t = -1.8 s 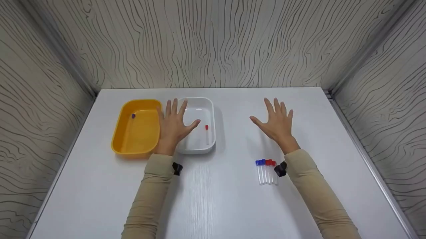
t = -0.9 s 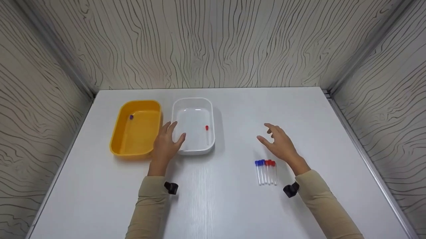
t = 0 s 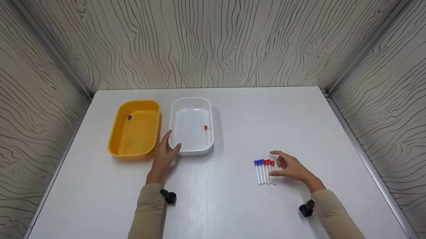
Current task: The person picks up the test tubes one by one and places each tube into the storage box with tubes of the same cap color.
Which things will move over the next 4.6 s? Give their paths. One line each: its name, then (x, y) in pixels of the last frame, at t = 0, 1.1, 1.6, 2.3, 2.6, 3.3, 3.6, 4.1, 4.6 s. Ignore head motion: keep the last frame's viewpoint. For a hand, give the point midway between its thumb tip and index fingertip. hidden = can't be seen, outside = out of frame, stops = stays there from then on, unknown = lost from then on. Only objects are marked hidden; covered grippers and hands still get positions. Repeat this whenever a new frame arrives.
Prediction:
red-capped test tube: (274, 172) (274, 172) (274, 168) (263, 159) (257, 155) (236, 148) (230, 146) (218, 140) (213, 137)
right hand: (274, 169) (277, 178) (277, 174) (267, 164) (260, 160) (239, 153) (233, 151) (222, 145) (217, 142)

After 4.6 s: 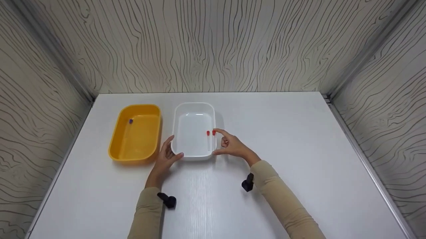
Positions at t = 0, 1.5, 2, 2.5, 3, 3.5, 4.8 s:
red-capped test tube: (214, 142) (185, 134) stops
right hand: (218, 147) (220, 146) (228, 149) (240, 156) (255, 162) (268, 167) (275, 183)

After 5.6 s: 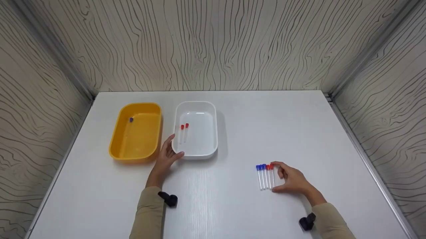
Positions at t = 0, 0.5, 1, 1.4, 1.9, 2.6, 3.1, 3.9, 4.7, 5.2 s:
red-capped test tube: (272, 177) (273, 176) (271, 170) (264, 164) (253, 158) (236, 149) (224, 147) (214, 140) (185, 146) (185, 146)
right hand: (276, 182) (276, 183) (274, 175) (267, 169) (257, 163) (239, 154) (229, 151) (218, 145) stops

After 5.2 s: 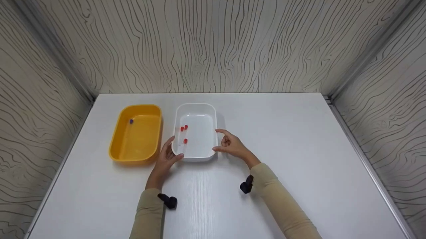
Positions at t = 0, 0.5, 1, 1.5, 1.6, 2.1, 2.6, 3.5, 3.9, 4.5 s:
right hand: (220, 145) (223, 148) (233, 151) (245, 157) (248, 158) (259, 162) (269, 171) (274, 184) stops

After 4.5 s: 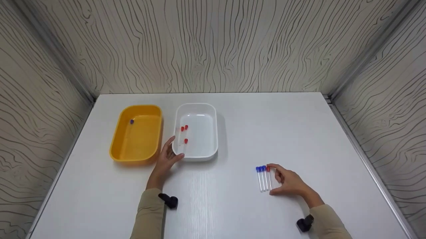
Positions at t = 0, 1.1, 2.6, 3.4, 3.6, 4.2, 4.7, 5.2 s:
red-capped test tube: (270, 179) (269, 173) (228, 150) (223, 142) (222, 141) (198, 147) stops
left hand: (184, 150) (184, 150) (193, 151) stops
right hand: (273, 184) (273, 178) (233, 154) (227, 146) (227, 146) (227, 146) (232, 151) (246, 161)

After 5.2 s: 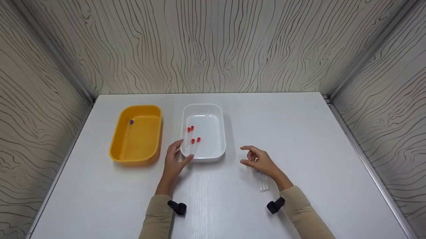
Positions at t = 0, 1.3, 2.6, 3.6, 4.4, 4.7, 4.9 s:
yellow storage box: (136, 133) (136, 133) (137, 134) (151, 133) (158, 131) stops
blue-capped test tube: hidden (265, 178) (265, 178) (266, 178) (266, 176) (265, 171) (262, 167)
left hand: (194, 153) (150, 157) (125, 156) (140, 153) (149, 151) stops
right hand: (246, 161) (270, 176) (270, 184) (270, 183) (270, 181) (268, 176) (265, 171)

